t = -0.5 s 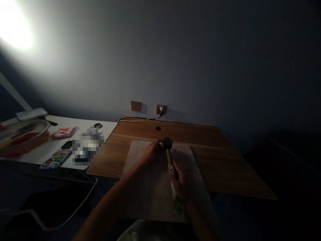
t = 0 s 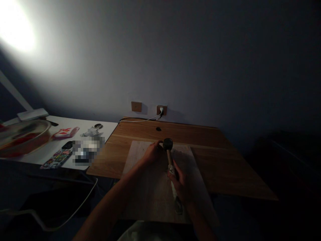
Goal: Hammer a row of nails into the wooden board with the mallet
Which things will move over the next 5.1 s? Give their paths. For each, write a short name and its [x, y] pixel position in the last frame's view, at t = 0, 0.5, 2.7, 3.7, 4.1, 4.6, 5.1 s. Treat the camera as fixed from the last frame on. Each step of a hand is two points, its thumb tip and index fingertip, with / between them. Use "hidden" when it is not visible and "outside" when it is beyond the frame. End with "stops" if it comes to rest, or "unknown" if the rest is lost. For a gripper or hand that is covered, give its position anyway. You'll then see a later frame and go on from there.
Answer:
rubber mallet with pale handle: [172, 168] [171, 169] [177, 166] [166, 167] [165, 167] [185, 164] [176, 166]
left hand: [161, 151]/[164, 143] [160, 151]/[163, 142] [155, 150]/[159, 149] [155, 151]/[157, 143] [154, 151]/[158, 143] [162, 162]/[168, 158] [157, 157]/[161, 155]
right hand: [168, 171]/[171, 158] [168, 171]/[170, 159] [173, 168]/[174, 157] [163, 170]/[164, 157] [162, 171]/[163, 158] [180, 166]/[181, 162] [173, 168]/[172, 162]

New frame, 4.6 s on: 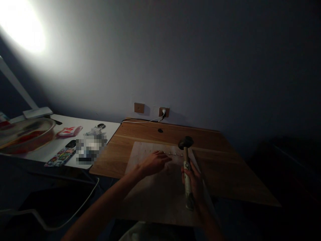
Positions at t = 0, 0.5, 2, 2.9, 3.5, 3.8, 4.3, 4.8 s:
rubber mallet with pale handle: [187, 166] [179, 168] [162, 168] [185, 165] [172, 168] [164, 168] [162, 166] [159, 167]
small metal nail: hidden [161, 154] [154, 148] [154, 151] stops
left hand: [164, 163]/[170, 160] [159, 158]/[164, 156] [152, 152]/[156, 144] [168, 176]/[171, 175] [149, 152]/[153, 152] [147, 150]/[151, 150] [147, 152]/[151, 151] [147, 152]/[151, 143]
right hand: [183, 167]/[183, 163] [176, 170]/[175, 163] [159, 170]/[160, 158] [181, 166]/[180, 159] [169, 171]/[168, 161] [161, 170]/[160, 159] [158, 168]/[158, 157] [155, 170]/[156, 158]

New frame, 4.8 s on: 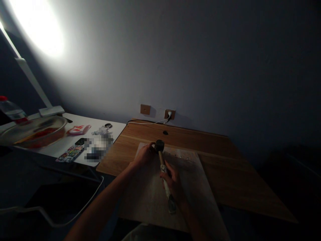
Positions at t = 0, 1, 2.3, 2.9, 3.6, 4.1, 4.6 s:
rubber mallet with pale handle: [164, 169] [187, 166] [159, 165] [157, 166] [184, 192] [186, 191] [188, 188]
pale wooden board: [167, 183] [167, 183] [167, 183] [167, 183] [167, 183] [167, 183] [189, 180]
left hand: [152, 154]/[157, 144] [175, 180]/[176, 181] [148, 153]/[152, 147] [149, 153]/[151, 146] [130, 178]/[134, 171] [131, 187]/[136, 179] [158, 192]/[162, 183]
right hand: [160, 172]/[161, 160] [183, 169]/[182, 164] [157, 169]/[157, 157] [156, 170]/[155, 158] [173, 190]/[171, 191] [172, 185]/[170, 185] [213, 204]/[208, 200]

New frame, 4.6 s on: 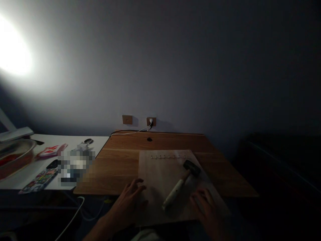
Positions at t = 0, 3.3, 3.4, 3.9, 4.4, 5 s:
pale wooden board: [172, 181] [162, 181] [155, 183] [152, 185] stops
left hand: [142, 201]/[146, 190] [135, 196]/[140, 180] [128, 190]/[134, 179] [130, 160]/[136, 156] [134, 159]/[139, 159] [137, 152]/[135, 156]
right hand: [193, 198]/[189, 197] [204, 197]/[201, 188] [200, 190]/[197, 184] [165, 155]/[166, 152] [157, 158]/[158, 154] [151, 158]/[151, 153]

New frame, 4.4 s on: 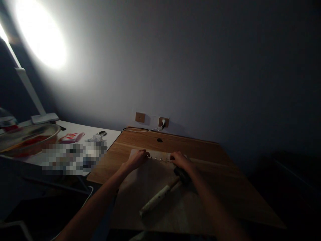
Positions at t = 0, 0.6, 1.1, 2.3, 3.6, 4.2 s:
left hand: [145, 158]/[150, 158] [149, 150]/[147, 154] [150, 159]/[152, 158] [147, 157]/[149, 159] [159, 157]/[160, 162] [135, 201]/[142, 196]
right hand: [168, 160]/[168, 156] [161, 159]/[161, 154] unknown

